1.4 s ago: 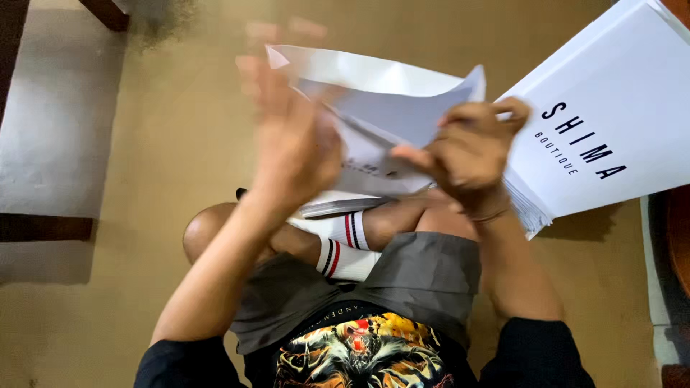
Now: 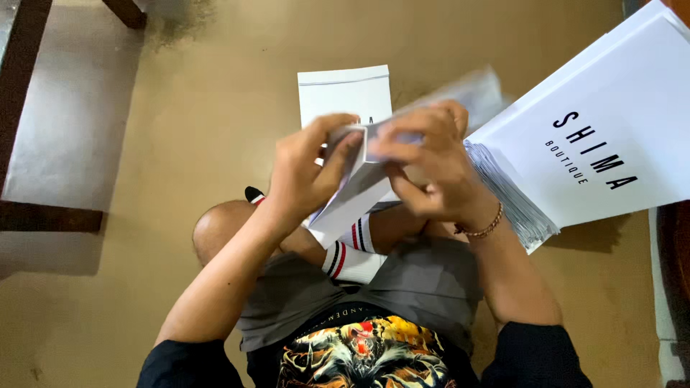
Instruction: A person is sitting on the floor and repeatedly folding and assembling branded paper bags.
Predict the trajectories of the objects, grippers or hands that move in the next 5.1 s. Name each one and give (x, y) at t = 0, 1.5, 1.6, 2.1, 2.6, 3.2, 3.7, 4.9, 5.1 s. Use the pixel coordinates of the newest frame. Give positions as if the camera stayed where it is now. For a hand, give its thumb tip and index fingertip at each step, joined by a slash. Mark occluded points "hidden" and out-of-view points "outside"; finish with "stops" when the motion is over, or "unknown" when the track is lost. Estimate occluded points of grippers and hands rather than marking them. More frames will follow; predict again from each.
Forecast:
white SHIMA Boutique paper bag: (390, 153) (633, 149) (643, 149) (606, 132) stops
white SHIMA Boutique paper bag: (344, 108) (342, 137) (342, 138) (363, 147) (347, 162) (362, 172) (358, 147) (337, 120) (356, 118)
left hand: (354, 141)/(354, 123) (312, 173)/(295, 162) (302, 168)/(291, 156) (305, 178)/(305, 168) (323, 140)/(335, 136) (365, 218)/(354, 188) (289, 153)/(304, 139) (335, 136)/(341, 158) (316, 116)/(320, 161)
right hand: (394, 163)/(372, 152) (637, 203)/outside (597, 192)/(669, 206) (426, 111)/(426, 67) (405, 151)/(382, 144) (385, 194)/(405, 179) (436, 152)/(425, 142) (378, 160)/(403, 120) (392, 189)/(394, 105)

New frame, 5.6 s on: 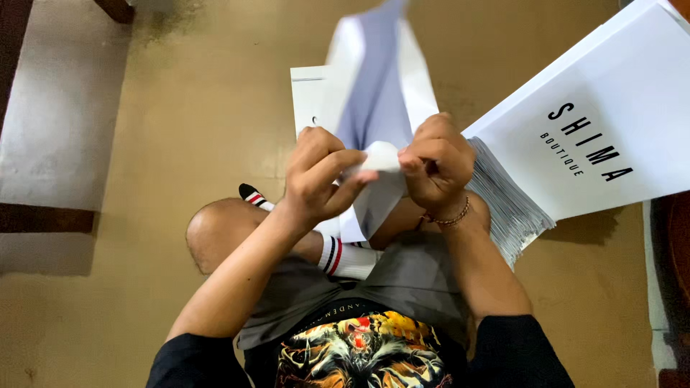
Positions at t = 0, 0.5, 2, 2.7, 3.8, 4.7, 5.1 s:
white SHIMA Boutique paper bag: (377, 124) (400, 117) (378, 112) (416, 160) (628, 135) (603, 122) (603, 122)
white SHIMA Boutique paper bag: (308, 110) (308, 110) (308, 110) (308, 110) (347, 141) (362, 135) (345, 157)
left hand: (376, 174)/(364, 161) (399, 162)/(363, 156) (372, 143)/(339, 166) (385, 183)/(390, 180) (336, 151)/(321, 137) (305, 172)/(304, 164) (326, 157)/(310, 97)
right hand: (402, 161)/(403, 159) (413, 169)/(433, 167) (379, 144)/(416, 154) (397, 166)/(404, 165) (631, 176)/(669, 174) (408, 118)/(424, 50) (393, 135)/(380, 122)

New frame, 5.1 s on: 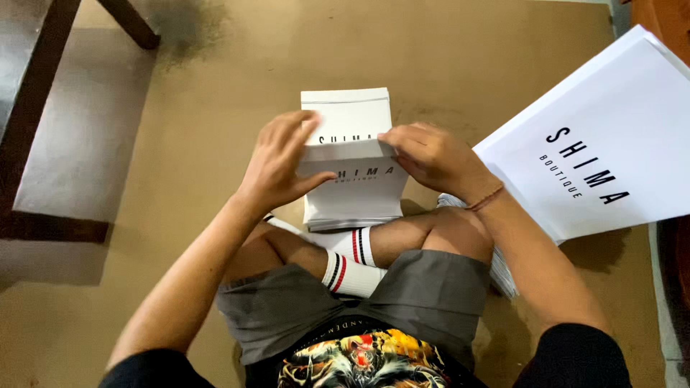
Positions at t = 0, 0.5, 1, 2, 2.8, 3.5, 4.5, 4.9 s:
white SHIMA Boutique paper bag: (351, 175) (347, 175) (362, 160) (358, 151) (359, 142) (394, 146) (386, 129) (368, 176)
left hand: (333, 174)/(321, 118) (324, 150)/(320, 152) (308, 181)/(291, 175) (339, 181)/(326, 182) (323, 146)/(324, 189) (397, 210)/(351, 197) (375, 148)/(378, 176) (375, 244)/(359, 195)
right hand: (397, 155)/(385, 142) (380, 179)/(383, 178) (421, 167)/(454, 163) (359, 179)/(361, 177) (389, 250)/(389, 169) (395, 180)/(439, 196) (402, 213)/(426, 172) (383, 210)/(425, 175)

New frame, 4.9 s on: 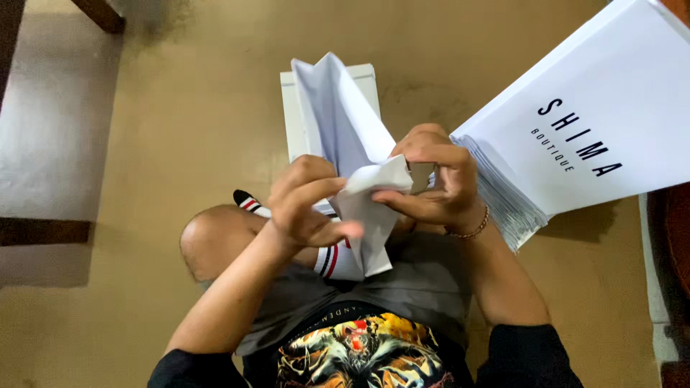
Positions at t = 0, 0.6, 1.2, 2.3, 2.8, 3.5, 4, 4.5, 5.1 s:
white SHIMA Boutique paper bag: (354, 162) (372, 149) (385, 171) (599, 142) (589, 124) stops
white SHIMA Boutique paper bag: (294, 121) (294, 121) (294, 121) (333, 145) (335, 133) (341, 170) (323, 166) (342, 153) (342, 153)
left hand: (363, 233)/(344, 183) (380, 201)/(331, 197) (357, 203)/(362, 199) (306, 161)/(280, 144) (278, 167)/(280, 161) (305, 147)/(320, 127) (293, 129)/(293, 129) (294, 183)/(266, 171) (305, 185)/(298, 172)
right hand: (370, 197)/(412, 159) (386, 186)/(406, 191) (392, 178)/(395, 170) (635, 174)/(682, 164) (473, 157)/(476, 145) (390, 146)/(369, 133) (371, 185)/(373, 182) (413, 151)/(449, 154) (398, 171)/(410, 159)

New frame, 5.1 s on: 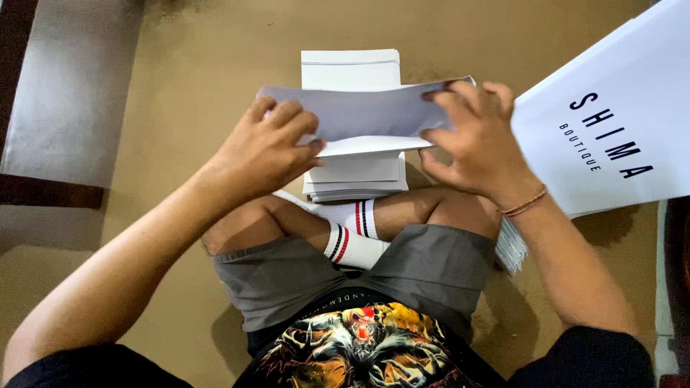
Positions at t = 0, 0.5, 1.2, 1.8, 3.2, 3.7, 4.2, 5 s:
white SHIMA Boutique paper bag: (364, 127) (355, 125) (386, 126) (415, 114) (380, 133) (367, 135) (406, 161) (419, 138)
left hand: (322, 159)/(315, 145) (311, 147)/(295, 150) (361, 123)/(359, 165) (423, 170)/(377, 171) (335, 121)/(357, 146) (376, 143)/(330, 169) (362, 146)/(368, 128) (204, 123)/(203, 105)
right hand: (419, 151)/(431, 140) (410, 134)/(410, 134) (409, 226)/(419, 166) (424, 136)/(462, 168) (386, 183)/(408, 140) (375, 168)/(404, 175) (394, 165)/(397, 138) (479, 154)/(509, 130)

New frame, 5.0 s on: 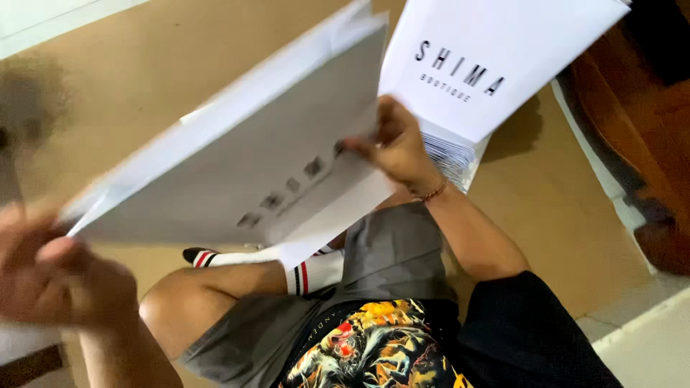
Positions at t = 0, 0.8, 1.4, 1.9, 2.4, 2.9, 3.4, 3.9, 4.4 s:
white SHIMA Boutique paper bag: (264, 162) (482, 61) (438, 59) stops
white SHIMA Boutique paper bag: hidden (256, 160) (266, 172) (243, 184) (247, 210) (249, 167) (251, 164) (220, 169) (233, 172)
left hand: (47, 255)/(53, 232) (241, 206)/(218, 201) (244, 219)/(222, 200) (206, 188)/(218, 180) (233, 215)/(229, 208) (184, 215)/(187, 200) (233, 210)/(224, 209) (195, 211)/(198, 216) (186, 186)/(209, 212)
right hand: (354, 138)/(365, 106) (483, 113)/(540, 106) (285, 110)/(265, 90) (286, 162)/(262, 166) (287, 209)/(292, 200) (328, 140)/(315, 139) (286, 180)/(274, 172) (270, 175)/(289, 171) (293, 247)/(265, 185)

